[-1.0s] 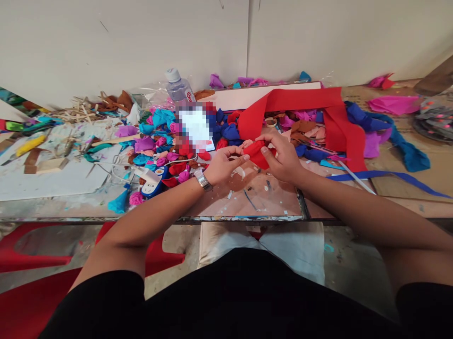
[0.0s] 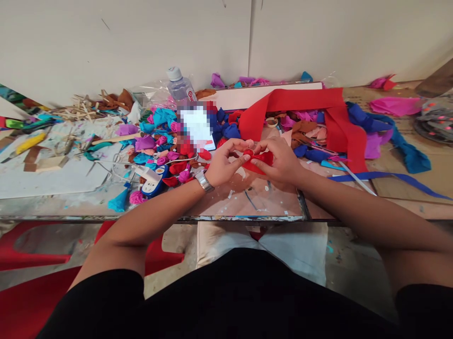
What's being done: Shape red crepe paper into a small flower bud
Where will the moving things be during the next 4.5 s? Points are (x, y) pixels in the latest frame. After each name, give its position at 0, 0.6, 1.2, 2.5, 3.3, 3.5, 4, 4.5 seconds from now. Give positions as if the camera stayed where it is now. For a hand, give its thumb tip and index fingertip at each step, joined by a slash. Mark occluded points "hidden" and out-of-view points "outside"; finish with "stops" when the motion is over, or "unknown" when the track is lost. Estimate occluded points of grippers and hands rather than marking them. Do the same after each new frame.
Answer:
small red crepe paper piece: (258, 162) (258, 162) (252, 161) (251, 159) (251, 155) (253, 152) (253, 155) (250, 160)
left hand: (252, 156)/(249, 146) (252, 156)/(250, 150) (252, 157)/(250, 152) (250, 158)/(251, 145) (245, 147)/(241, 147) (247, 147)/(239, 152) (243, 145)/(241, 151) (253, 159)/(247, 145)
right hand: (251, 162)/(254, 154) (252, 161)/(256, 158) (253, 159)/(257, 158) (253, 158)/(255, 157) (258, 154)/(253, 144) (261, 150)/(259, 140) (262, 149)/(260, 141) (255, 159)/(251, 151)

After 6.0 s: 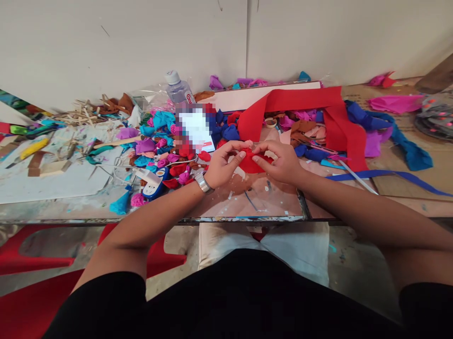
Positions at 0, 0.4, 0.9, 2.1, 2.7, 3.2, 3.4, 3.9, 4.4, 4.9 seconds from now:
small red crepe paper piece: (249, 163) (249, 163) (251, 163) (249, 162) (253, 150) (249, 161) (250, 167) (247, 164) (248, 167) (252, 165)
left hand: (246, 154)/(249, 147) (245, 154)/(249, 147) (245, 154)/(249, 147) (252, 166)/(252, 147) (244, 148)/(241, 157) (247, 153)/(243, 147) (251, 160)/(249, 149) (246, 153)/(248, 147) stops
right hand: (253, 159)/(254, 156) (254, 159)/(254, 156) (255, 159)/(255, 158) (256, 159)/(249, 150) (265, 144)/(259, 136) (255, 155)/(250, 147) (251, 162)/(245, 155) (250, 163)/(253, 151) (249, 165)/(251, 155) (252, 159)/(250, 153)

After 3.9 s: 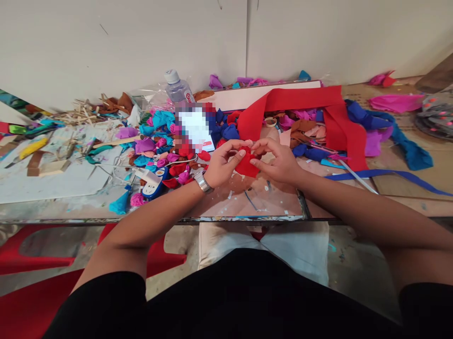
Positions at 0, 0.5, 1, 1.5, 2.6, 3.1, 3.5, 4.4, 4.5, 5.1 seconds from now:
small red crepe paper piece: (247, 164) (248, 166) (252, 165) (254, 167) (257, 171) (242, 147) (250, 151) (256, 151) (256, 156) (258, 171)
left hand: (246, 153)/(248, 146) (245, 152)/(247, 148) (244, 150)/(245, 147) (245, 154)/(251, 152) (251, 160)/(250, 156) (235, 141)/(236, 143) (239, 145)/(237, 146) (242, 147)/(238, 144) (243, 148)/(241, 145) (249, 159)/(250, 155)
right hand: (250, 162)/(253, 151) (249, 165)/(251, 155) (252, 158)/(250, 152) (251, 158)/(253, 157) (250, 158)/(255, 158) (254, 162)/(251, 158) (251, 166)/(246, 164) (264, 147)/(261, 149) (271, 138)/(264, 142) (251, 158)/(255, 159)

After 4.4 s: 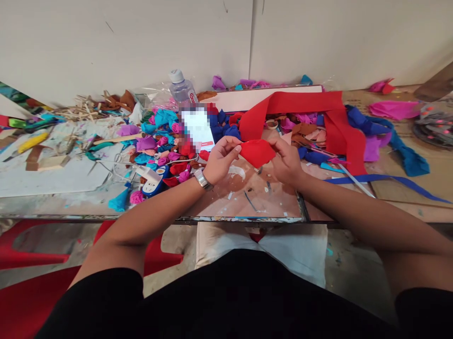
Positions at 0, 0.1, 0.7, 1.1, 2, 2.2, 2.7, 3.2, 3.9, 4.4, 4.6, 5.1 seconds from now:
small red crepe paper piece: (257, 153) (257, 158) (258, 172) (256, 173) (256, 168) (256, 167) (254, 169) (255, 169) (248, 151) (249, 160) (251, 163) (255, 165)
left hand: (244, 148)/(240, 145) (245, 149)/(243, 146) (250, 160)/(251, 157) (249, 160)/(251, 156) (250, 166)/(254, 146) (248, 163)/(252, 143) (247, 162)/(249, 149) (251, 164)/(249, 151) (241, 151)/(237, 143) (243, 154)/(240, 147) (245, 156)/(241, 149) (249, 166)/(246, 161)
right hand: (266, 149)/(262, 150) (272, 140)/(265, 144) (252, 160)/(256, 160) (252, 161)/(255, 162) (253, 161)/(253, 155) (250, 163)/(253, 155) (252, 163)/(251, 157) (252, 160)/(252, 155) (254, 163)/(250, 156) (259, 168)/(258, 167) (260, 171)/(259, 163) (259, 171)/(262, 172)

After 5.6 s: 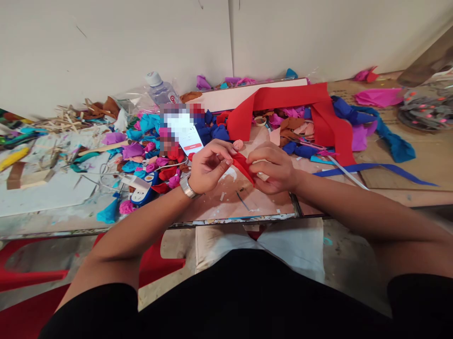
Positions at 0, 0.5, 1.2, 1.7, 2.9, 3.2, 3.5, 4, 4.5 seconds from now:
small red crepe paper piece: (243, 166) (246, 165) (245, 170) (246, 174) (240, 181) (237, 170) (238, 156) (239, 159) (240, 160)
left hand: (235, 165)/(231, 161) (237, 165)/(235, 157) (239, 172)/(238, 159) (240, 172)/(234, 157) (236, 172)/(236, 142) (235, 167)/(237, 145) (245, 168)/(243, 163) (242, 169)/(243, 173) (245, 172)/(244, 175)
right hand: (249, 177)/(249, 175) (249, 180)/(248, 162) (239, 165)/(244, 162) (240, 167)/(243, 163) (239, 174)/(228, 163) (240, 166)/(239, 157) (240, 159)/(246, 152) (236, 162)/(248, 158) (237, 160)/(239, 154)

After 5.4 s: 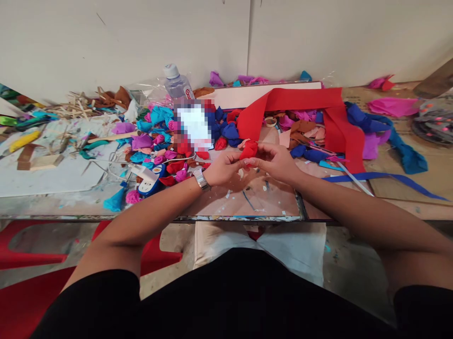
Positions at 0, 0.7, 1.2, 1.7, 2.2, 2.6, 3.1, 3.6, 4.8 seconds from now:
left hand: (257, 161)/(250, 171) (255, 166)/(252, 170) (256, 173)/(257, 168) (249, 166)/(247, 156) (248, 158)/(247, 156) (249, 159)/(247, 156) (248, 160)/(251, 147) (250, 162)/(249, 156) (247, 157)/(244, 153)

